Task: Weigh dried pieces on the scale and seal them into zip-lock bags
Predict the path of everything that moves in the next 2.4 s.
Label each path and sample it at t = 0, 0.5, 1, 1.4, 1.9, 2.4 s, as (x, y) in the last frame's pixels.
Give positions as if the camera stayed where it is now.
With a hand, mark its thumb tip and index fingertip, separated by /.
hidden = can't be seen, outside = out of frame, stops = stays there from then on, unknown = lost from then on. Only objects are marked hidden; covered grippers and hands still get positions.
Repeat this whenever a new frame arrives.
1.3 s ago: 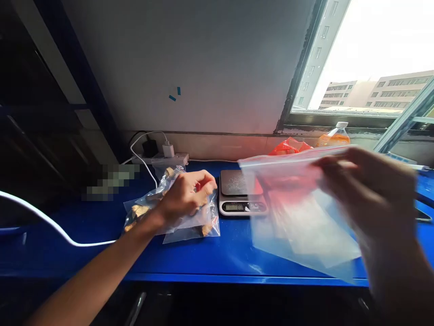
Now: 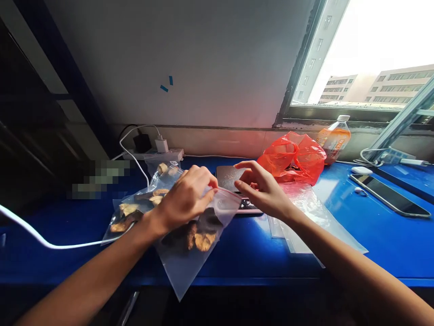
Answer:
clear zip-lock bag for dried pieces: (193, 235) (198, 245) (188, 255) (182, 253) (200, 236) (181, 259)
left hand: (210, 188)/(211, 190) (218, 199)/(222, 202) (219, 200)/(222, 204) (219, 202)/(224, 203) (220, 201)/(222, 205) (211, 192)/(214, 195)
right hand: (234, 186)/(233, 174) (226, 206)/(225, 192) (224, 204)/(224, 192) (222, 201)/(225, 194) (237, 195)/(235, 192) (220, 207)/(231, 212)

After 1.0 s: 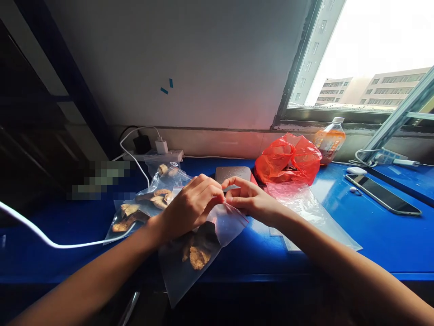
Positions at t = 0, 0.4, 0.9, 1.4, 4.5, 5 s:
clear zip-lock bag for dried pieces: (195, 244) (189, 243) (204, 230) (187, 250) (320, 137) (259, 153)
left hand: (220, 199)/(223, 203) (220, 201)/(225, 202) (220, 199)/(223, 203) (212, 192)/(214, 194) unknown
right hand: (225, 203)/(224, 191) (223, 200)/(225, 193) (236, 194)/(235, 191) (220, 206)/(231, 210) (348, 106)/(351, 109) (304, 135)/(299, 143)

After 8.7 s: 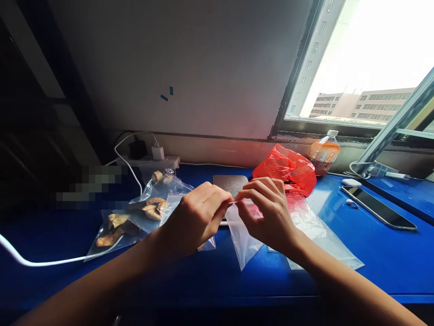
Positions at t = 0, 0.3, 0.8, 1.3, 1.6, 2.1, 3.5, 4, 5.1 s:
clear zip-lock bag for dried pieces: (245, 231) (243, 224) (229, 205) (243, 224) (242, 230) (241, 234) hidden (314, 234) (314, 234)
left hand: (228, 204)/(230, 205) (220, 196)/(223, 201) (201, 174)/(198, 177) (211, 186)/(208, 191) (212, 191)/(210, 197) (213, 196)/(213, 199) (193, 200)/(202, 197) (194, 199)/(202, 195) (202, 191)/(203, 194)
right hand: (239, 199)/(237, 203) (250, 188)/(251, 191) (288, 163)/(287, 163) (263, 181)/(262, 189) (262, 190)/(262, 191) (258, 192)/(261, 196) unknown

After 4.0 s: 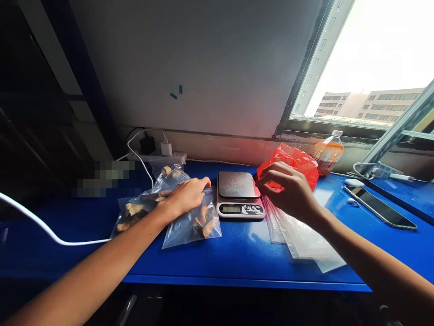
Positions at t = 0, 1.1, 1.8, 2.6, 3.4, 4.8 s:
clear zip-lock bag for dried pieces: (193, 219) (201, 222) (217, 258) (215, 253) hidden hidden
left hand: (201, 193)/(209, 189) (209, 186)/(209, 188) (241, 214)/(234, 216) (229, 203)/(227, 207) (189, 153)/(181, 152) (222, 190)/(221, 173)
right hand: (261, 183)/(261, 190) (239, 202)/(237, 202) (244, 218)/(238, 204) (230, 206)/(244, 215) (240, 188)/(239, 179) unknown

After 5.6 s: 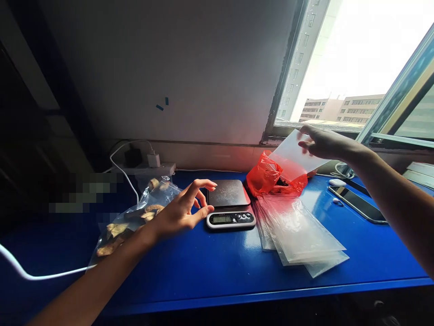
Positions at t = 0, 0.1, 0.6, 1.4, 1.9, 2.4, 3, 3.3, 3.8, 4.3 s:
clear zip-lock bag for dried pieces: (298, 156) (298, 154) (255, 164) (240, 182) (233, 208) (230, 273) (225, 279) (221, 272) (221, 259) (218, 275)
left hand: (213, 208)/(215, 189) (213, 208)/(216, 189) (216, 204)/(212, 180) (211, 192)/(209, 196) (205, 189)/(201, 190) (219, 220)/(218, 217) (219, 220)/(222, 216) (218, 214)/(220, 207) (212, 206)/(209, 210) (218, 214)/(216, 220)
right hand: (304, 145)/(302, 139) (310, 146)/(305, 141) (280, 153)/(285, 152) (267, 166)/(264, 173) (261, 192)/(251, 185) (228, 223)/(222, 221) (232, 223)/(231, 225) (234, 218)/(231, 221) (240, 214)/(235, 212) (225, 220)/(222, 205)

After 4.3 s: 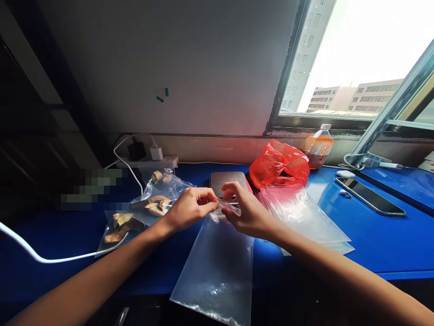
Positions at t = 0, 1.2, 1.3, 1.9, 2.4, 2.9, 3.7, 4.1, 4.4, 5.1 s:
clear zip-lock bag for dried pieces: (218, 263) (210, 218) (209, 211) (196, 241) (216, 204) (296, 209) (297, 221) stops
clear zip-lock bag with dried pieces: (159, 204) (159, 204) (159, 204) (159, 204) (159, 204) (159, 204) (156, 202) (190, 203) (197, 214) (201, 230)
left hand: (218, 204)/(217, 210) (198, 178)/(199, 181) (189, 172)/(191, 175) (211, 191)/(210, 197) (209, 192)/(208, 197) (170, 182)/(165, 179) (168, 172)/(169, 174) (193, 176)/(194, 176) (204, 186)/(206, 188) (223, 209)/(221, 212)
right hand: (226, 210)/(223, 195) (242, 183)/(250, 170) (254, 175)/(258, 167) (223, 205)/(227, 213) (264, 170)/(265, 173) (306, 175)/(306, 168) (320, 160)/(317, 155) (229, 194)/(226, 191) (226, 203)/(227, 188) (224, 208)/(231, 201)

